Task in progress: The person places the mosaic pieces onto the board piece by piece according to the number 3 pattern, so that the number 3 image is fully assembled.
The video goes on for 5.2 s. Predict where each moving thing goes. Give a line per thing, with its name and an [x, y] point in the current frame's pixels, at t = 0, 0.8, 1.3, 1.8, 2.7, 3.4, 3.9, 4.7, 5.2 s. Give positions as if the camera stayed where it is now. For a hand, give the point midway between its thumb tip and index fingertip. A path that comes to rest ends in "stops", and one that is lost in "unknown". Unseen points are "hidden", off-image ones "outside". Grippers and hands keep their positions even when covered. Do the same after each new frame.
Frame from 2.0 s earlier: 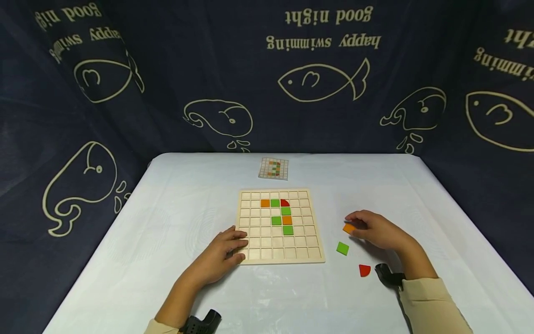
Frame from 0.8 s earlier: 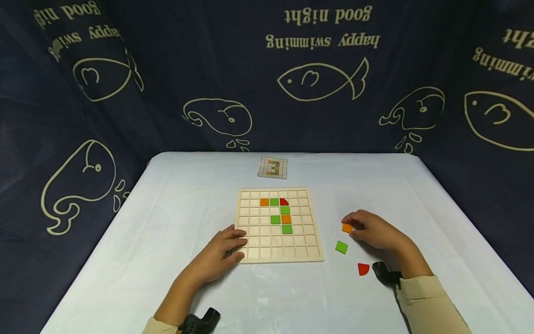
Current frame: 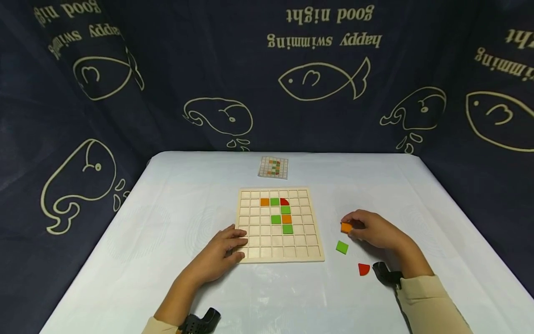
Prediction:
orange square tile: [346, 227] [331, 221] [315, 220] [297, 222] [274, 233] [267, 239] stops
right hand: [347, 230] [333, 223] [316, 222] [297, 224] [274, 234] [266, 241] stops

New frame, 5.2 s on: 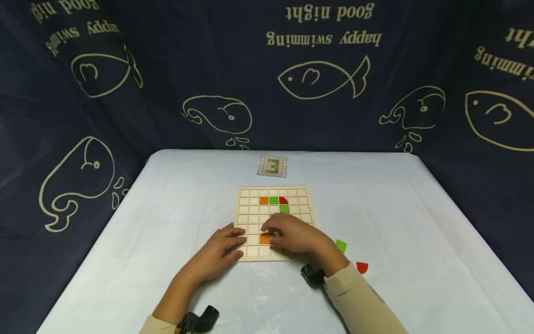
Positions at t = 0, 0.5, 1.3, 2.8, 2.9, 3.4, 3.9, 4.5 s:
right hand: [266, 238] [292, 235] [337, 241] [342, 246] stops

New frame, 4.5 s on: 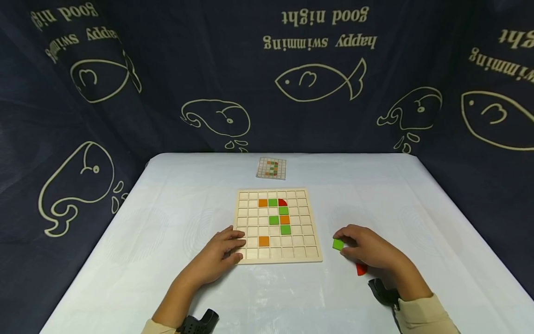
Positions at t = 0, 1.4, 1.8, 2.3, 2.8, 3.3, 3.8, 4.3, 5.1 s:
green square tile: [338, 244] [308, 230] [293, 231] [284, 235] [277, 237] stops
right hand: [340, 247] [308, 234] [294, 234] [284, 237] [277, 239] [275, 243] [276, 243] [276, 242] [283, 236]

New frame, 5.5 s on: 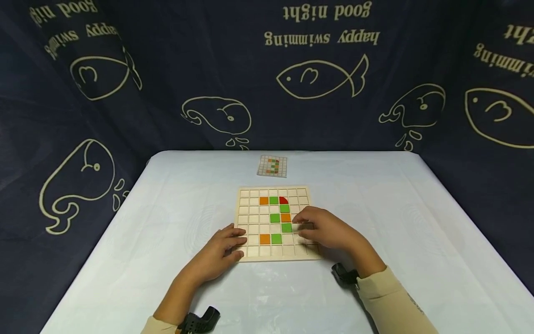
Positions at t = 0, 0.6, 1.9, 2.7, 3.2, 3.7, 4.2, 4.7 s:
red quarter-circle tile: [365, 266] [365, 266] [361, 264] [353, 249] [326, 233] [306, 229] [291, 235] hidden
right hand: [297, 230] [333, 235] [364, 267] [353, 254] [326, 236] [305, 231] [288, 237] unknown

